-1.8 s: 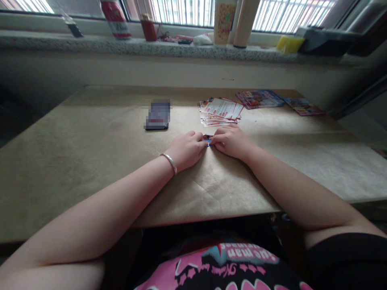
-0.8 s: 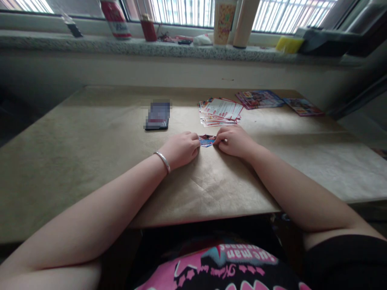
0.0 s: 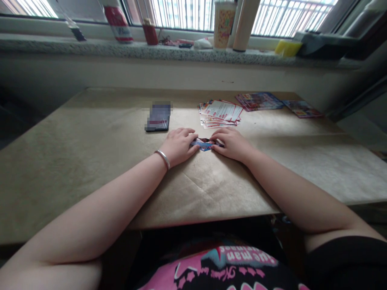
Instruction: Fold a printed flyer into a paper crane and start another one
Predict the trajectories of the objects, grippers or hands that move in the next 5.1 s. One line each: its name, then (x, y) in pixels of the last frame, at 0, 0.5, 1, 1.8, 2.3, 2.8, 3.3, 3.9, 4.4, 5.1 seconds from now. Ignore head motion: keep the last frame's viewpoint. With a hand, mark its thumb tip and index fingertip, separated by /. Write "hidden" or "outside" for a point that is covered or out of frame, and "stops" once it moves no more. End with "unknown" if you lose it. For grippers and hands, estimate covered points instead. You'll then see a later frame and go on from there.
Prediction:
left hand: (199, 146)/(198, 137) (199, 146)/(199, 138) (203, 150)/(203, 146) (202, 148)/(201, 149) (203, 148)/(201, 148) (204, 148)/(201, 146) (203, 147)/(201, 148) (201, 147)/(200, 147) (203, 144)/(198, 146) (202, 144)/(199, 144)
right hand: (212, 146)/(210, 143) (212, 142)/(209, 142) (211, 147)/(210, 148) (208, 151)/(208, 152) (209, 149)/(209, 149) (208, 149)/(209, 148) (209, 148)/(207, 148) (209, 148)/(208, 148) (207, 145)/(209, 147) (209, 144)/(213, 147)

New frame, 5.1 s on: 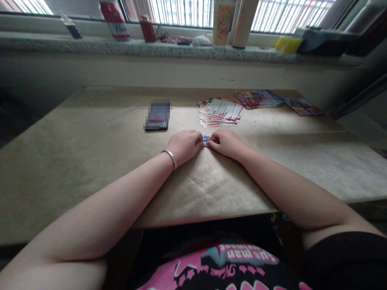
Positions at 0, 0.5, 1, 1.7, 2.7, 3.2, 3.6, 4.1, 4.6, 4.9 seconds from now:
left hand: (202, 143)/(199, 143) (202, 144)/(202, 145) (201, 146)/(201, 146) (201, 145)/(201, 146) (200, 148)/(202, 148) (200, 149)/(205, 148) (200, 149)/(204, 148) (199, 149)/(204, 148) (193, 150)/(201, 148) (196, 149)/(199, 149)
right hand: (209, 143)/(213, 146) (208, 143)/(212, 145) (209, 144)/(212, 144) (213, 144)/(209, 145) (216, 145)/(209, 147) (219, 145)/(211, 147) (220, 144)/(213, 147) (219, 145)/(214, 148) (217, 147)/(210, 148) (217, 147)/(210, 148)

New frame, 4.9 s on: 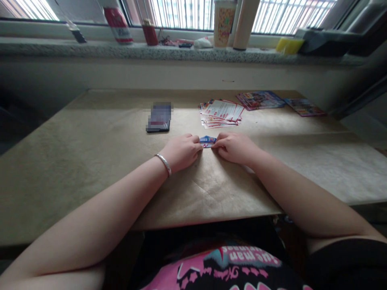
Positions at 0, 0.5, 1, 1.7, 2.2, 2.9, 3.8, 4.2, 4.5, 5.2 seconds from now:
left hand: (197, 150)/(200, 151) (197, 150)/(198, 152) (200, 151)/(206, 148) (202, 151)/(205, 147) (206, 156)/(206, 148) (202, 149)/(206, 145) (205, 148)/(200, 150) (204, 146)/(201, 147) stops
right hand: (219, 149)/(212, 150) (221, 147)/(214, 149) (219, 143)/(211, 141) (217, 145)/(209, 144) (216, 146)/(209, 146) (208, 151)/(208, 150) (210, 145)/(211, 148) (210, 145)/(213, 148) stops

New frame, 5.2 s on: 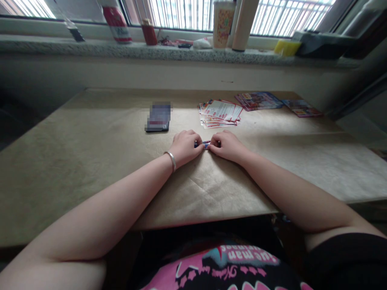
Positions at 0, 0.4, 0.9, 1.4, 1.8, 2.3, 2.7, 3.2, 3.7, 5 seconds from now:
left hand: (203, 145)/(200, 147) (205, 145)/(201, 146) (201, 146)/(202, 147) (203, 146)/(207, 146) (205, 148)/(207, 148) (203, 147)/(207, 146) (203, 146)/(206, 147) (202, 149)/(207, 148) stops
right hand: (209, 147)/(213, 149) (210, 145)/(213, 147) (211, 145)/(214, 146) (211, 145)/(214, 145) (212, 143)/(213, 144) (213, 145)/(210, 146) (213, 145)/(211, 147) (214, 145)/(211, 146) (215, 146)/(212, 147) (219, 147)/(214, 149)

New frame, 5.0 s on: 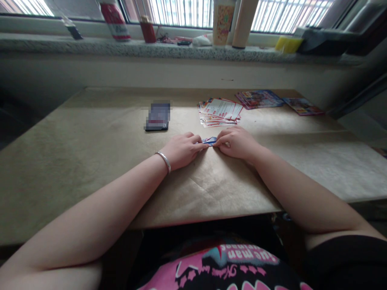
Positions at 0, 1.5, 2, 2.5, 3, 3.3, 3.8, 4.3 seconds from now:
left hand: (200, 149)/(208, 147) (200, 150)/(206, 145) (198, 147)/(202, 146) (202, 148)/(204, 146) (199, 146)/(200, 147) (198, 145)/(200, 148) (200, 147)/(204, 139) (203, 149)/(201, 147)
right hand: (218, 146)/(213, 148) (213, 145)/(210, 146) (214, 146)/(209, 146) (214, 146)/(209, 146) (217, 145)/(213, 146) (214, 145)/(213, 145) (212, 146)/(208, 147) (210, 148)/(209, 149)

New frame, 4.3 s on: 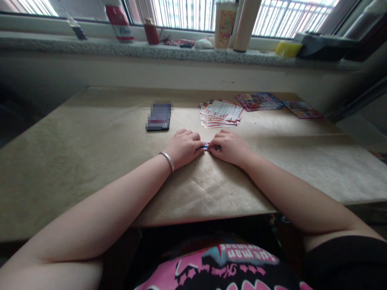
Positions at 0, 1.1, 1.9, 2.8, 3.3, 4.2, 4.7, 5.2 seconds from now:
left hand: (204, 150)/(202, 147) (202, 143)/(203, 143) (205, 147)/(203, 146) (206, 146)/(202, 147) (205, 146)/(204, 147) (191, 141)/(190, 143) (200, 145)/(198, 147) (200, 145)/(198, 147)
right hand: (210, 149)/(209, 150) (209, 142)/(207, 142) (209, 147)/(210, 146) (212, 146)/(212, 148) (220, 147)/(219, 147) (219, 144)/(220, 145) (219, 146)/(218, 146) (223, 146)/(224, 147)

